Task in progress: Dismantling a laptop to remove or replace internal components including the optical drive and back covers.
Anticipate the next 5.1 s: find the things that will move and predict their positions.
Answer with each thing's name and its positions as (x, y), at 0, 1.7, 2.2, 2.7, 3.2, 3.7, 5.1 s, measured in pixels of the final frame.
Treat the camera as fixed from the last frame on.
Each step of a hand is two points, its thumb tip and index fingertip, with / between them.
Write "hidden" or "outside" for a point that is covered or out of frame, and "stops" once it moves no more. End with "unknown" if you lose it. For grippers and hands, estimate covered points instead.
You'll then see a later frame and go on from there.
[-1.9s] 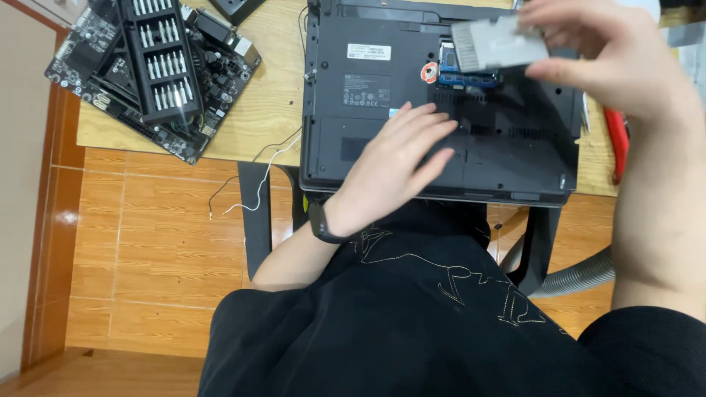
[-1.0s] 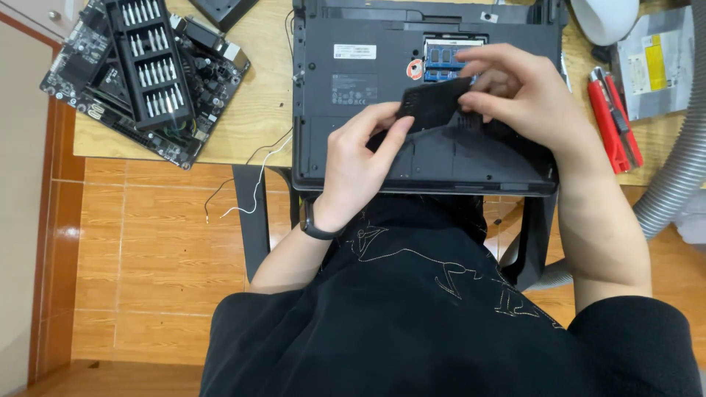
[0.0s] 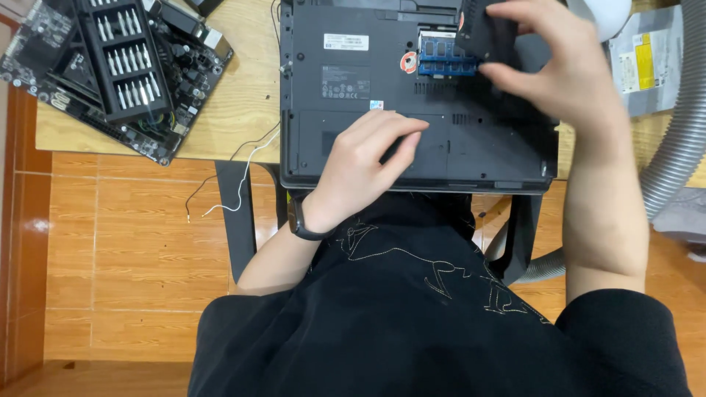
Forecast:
small black memory cover panel: (487, 30) (463, 40) (459, 30) (455, 35) (451, 40) (447, 46) (445, 53)
left hand: (416, 138)/(421, 124) (429, 150)/(431, 134) stops
right hand: (490, 68)/(501, 9) (482, 66)/(496, 26) (519, 30)/(518, 34) (497, 30)/(497, 28) (499, 35)/(498, 34) (487, 59)/(478, 48) (466, 78)/(463, 47)

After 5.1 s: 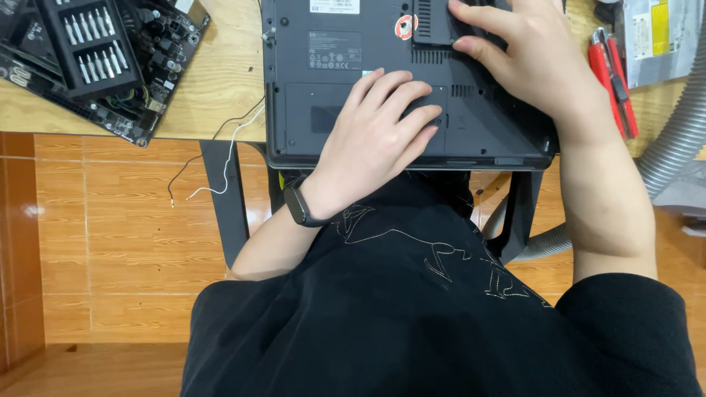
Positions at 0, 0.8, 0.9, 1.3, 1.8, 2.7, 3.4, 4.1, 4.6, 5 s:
small black memory cover panel: (443, 20) (447, 16) (445, 2) (443, 5) (442, 18) stops
silver precision screwdriver: hidden hidden hidden hidden hidden (570, 51) (570, 51) (570, 51) (570, 51) (564, 31)
left hand: (431, 131)/(432, 108) (430, 129)/(431, 99) (429, 129)/(429, 100) (430, 128)/(430, 99) (429, 123)/(429, 83) (441, 99)/(426, 35) (440, 100)/(421, 38) (440, 99)/(428, 38) (439, 99)/(442, 45) (439, 94)/(442, 40)
right hand: (467, 48)/(464, 13) (470, 43)/(453, 20) (485, 26)/(469, 4) (475, 25)/(468, 4) (457, 47)/(437, 19) (458, 85)/(453, 42) (459, 81)/(448, 41) (456, 50)/(467, 36) (611, 60)/(621, 51) (572, 61)/(575, 49)

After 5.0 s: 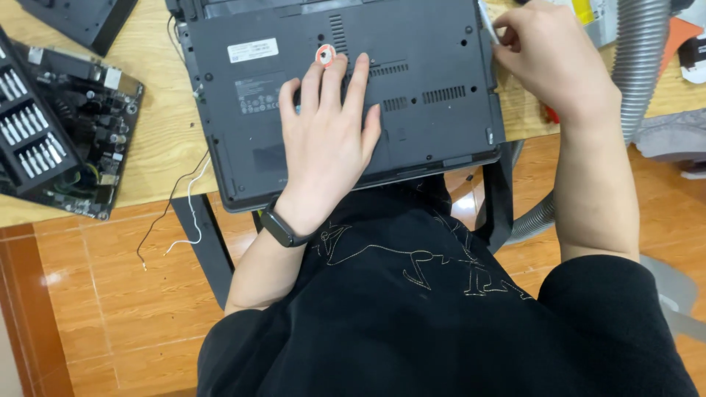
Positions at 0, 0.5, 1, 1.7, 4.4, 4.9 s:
silver precision screwdriver: (485, 19) (523, 17) (433, 18) (388, 33) hidden hidden
right hand: (503, 44)/(503, 33) outside (449, 7)/(433, 9) (398, 30)/(392, 35) (392, 38)/(388, 7) (385, 44)/(383, 8)

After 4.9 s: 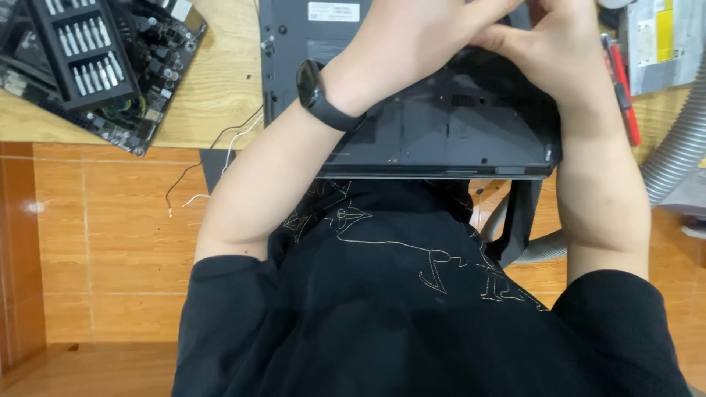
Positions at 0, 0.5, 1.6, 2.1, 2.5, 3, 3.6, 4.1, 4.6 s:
right hand: (472, 36)/outside (470, 38)/outside (468, 31)/outside (467, 34)/(470, 0) (459, 33)/outside (458, 29)/outside (458, 40)/(461, 2) (452, 39)/outside (465, 28)/outside

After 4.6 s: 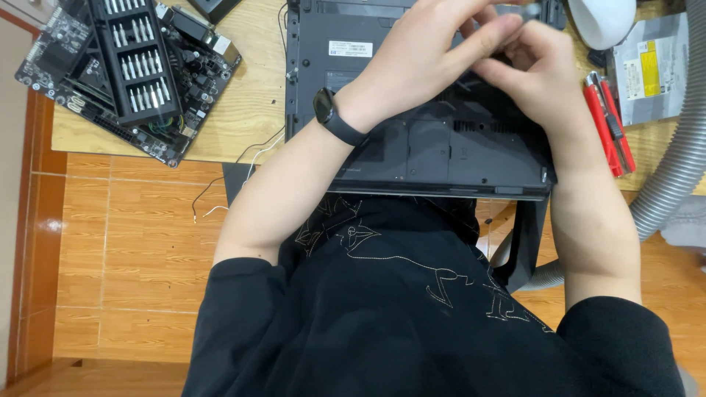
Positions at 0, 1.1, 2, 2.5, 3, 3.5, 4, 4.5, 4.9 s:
silver precision screwdriver: (502, 42) (578, 120) (615, 89) (564, 120) (565, 118) (573, 122) (558, 113) stops
left hand: (507, 30)/(502, 19) (376, 203)/(415, 170) (380, 218)/(360, 209) (437, 307)/(439, 281) (487, 385)/(517, 359) (425, 257)/(428, 240) (528, 371)/(538, 349) (564, 253)/(583, 220) (533, 238)/(534, 205)
right hand: (478, 63)/(485, 35) (579, 140)/(582, 124) (588, 125)/(596, 108) (547, 141)/(552, 127) (546, 144)/(551, 128) (553, 148)/(557, 131) (543, 140)/(547, 131) (543, 139)/(545, 124) (545, 136)/(548, 118)

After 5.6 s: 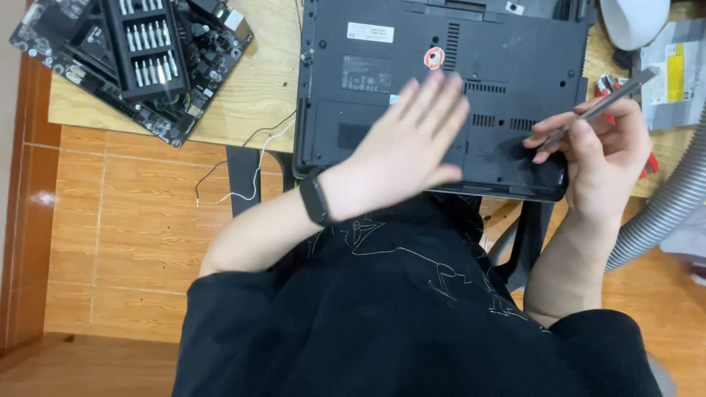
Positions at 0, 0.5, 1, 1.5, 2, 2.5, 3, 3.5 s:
silver precision screwdriver: (600, 107) (597, 106) (605, 96) (527, 58) (543, 52) (609, 85) hidden hidden
left hand: (453, 164)/(451, 88) (432, 179)/(434, 135) (434, 194)/(466, 150) (434, 194)/(465, 150) (378, 136)/(386, 98) (316, 59)/(312, 45) (315, 63)/(318, 44) (318, 63)/(315, 59)
right hand: (580, 118)/(584, 121) (579, 114)/(581, 111) (581, 108)/(583, 97) (514, 75)/(520, 49) (529, 64)/(530, 41) (601, 93)/(605, 86) (636, 122)/(637, 113) (587, 135)/(593, 105)

